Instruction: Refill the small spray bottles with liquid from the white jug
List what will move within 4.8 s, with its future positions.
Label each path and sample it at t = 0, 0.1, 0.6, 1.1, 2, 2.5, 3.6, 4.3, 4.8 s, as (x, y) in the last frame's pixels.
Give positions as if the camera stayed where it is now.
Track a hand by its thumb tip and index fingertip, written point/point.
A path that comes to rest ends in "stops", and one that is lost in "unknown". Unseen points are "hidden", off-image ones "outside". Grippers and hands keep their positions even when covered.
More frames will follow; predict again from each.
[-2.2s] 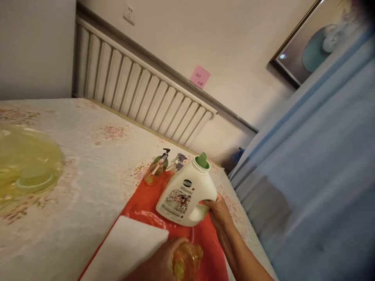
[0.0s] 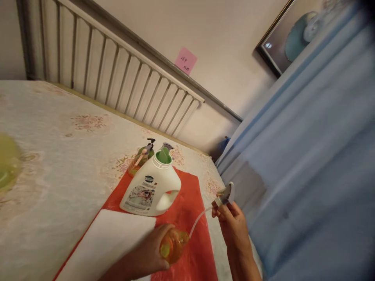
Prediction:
gray trigger spray head with tube: (225, 194) (227, 198) (228, 208) (197, 229) (196, 226) (194, 229) (189, 230) stops
right hand: (219, 201)/(218, 195) (219, 205)/(219, 198) (218, 215)/(217, 210) (188, 239)/(187, 231) (188, 236)/(187, 228) (184, 238)/(183, 234) (179, 241)/(182, 236) (179, 237)/(181, 232) (179, 239)/(183, 232)

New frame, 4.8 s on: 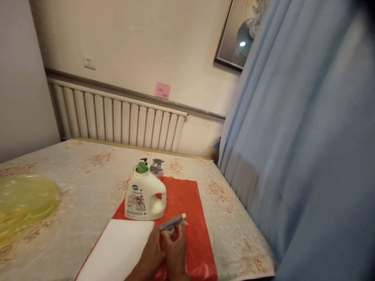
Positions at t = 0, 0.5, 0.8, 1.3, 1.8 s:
left hand: (168, 241)/(168, 233) (173, 237)/(174, 228) (173, 240)/(174, 227) (170, 241)/(172, 231) (169, 239)/(172, 231)

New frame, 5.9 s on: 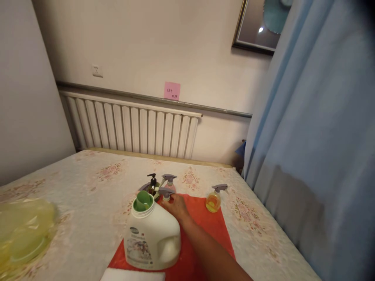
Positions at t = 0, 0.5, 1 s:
clear yellow spray bottle: (166, 205) (187, 204) (199, 277)
gray trigger spray head with tube: (166, 193) (196, 180) (211, 229)
right hand: (163, 201)/(164, 200) (191, 190)/(192, 190) (207, 249)/(205, 245)

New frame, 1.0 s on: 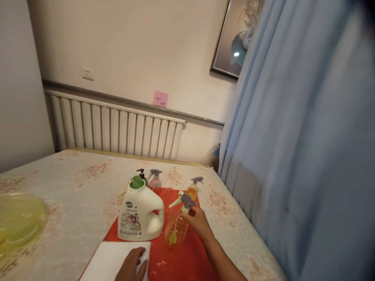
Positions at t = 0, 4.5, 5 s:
clear yellow spray bottle: (176, 230) outside outside
gray trigger spray head with tube: (186, 201) (193, 250) (189, 248)
right hand: (182, 213)/(181, 212) (186, 270)/(184, 260) (182, 270)/(186, 258)

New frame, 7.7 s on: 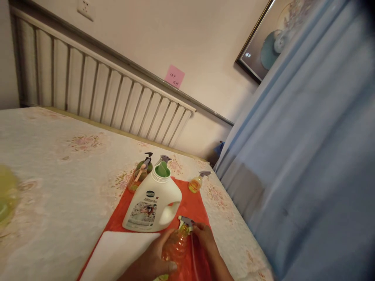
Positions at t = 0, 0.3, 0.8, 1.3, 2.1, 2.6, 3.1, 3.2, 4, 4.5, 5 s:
white detergent jug: (152, 202) (152, 202) (152, 202) (152, 202) (152, 202) (152, 204) (156, 200) (168, 193) (242, 242) (244, 265) (246, 276)
clear yellow spray bottle: (175, 247) (174, 245) (175, 246) (176, 245) (174, 241) (177, 247) (178, 252) (180, 253) (179, 246) (179, 251) (180, 255)
left hand: (172, 270)/(176, 229) (174, 267)/(176, 227) (178, 267)/(180, 227) (177, 269)/(177, 224) (173, 262)/(179, 228) (173, 272)/(177, 233) (177, 280)/(179, 238) outside/(176, 237) (177, 270)/(180, 232) (177, 274)/(183, 233) (177, 280)/(184, 236)
right hand: (191, 224)/(191, 231) (191, 227)/(190, 226) (181, 238)/(180, 229) (182, 238)/(182, 231) (192, 216)/(190, 211) (169, 205)/(168, 198) (175, 199)/(172, 191) (187, 193)/(185, 187) (255, 228)/(252, 226) (263, 268)/(245, 243) outside/(245, 253)

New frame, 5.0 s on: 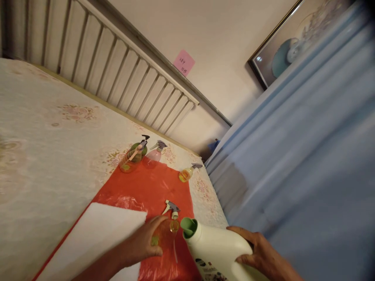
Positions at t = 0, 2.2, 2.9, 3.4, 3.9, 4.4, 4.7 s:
right hand: (236, 260)/(224, 237) (235, 260)/(228, 243) (234, 258)/(226, 241) stops

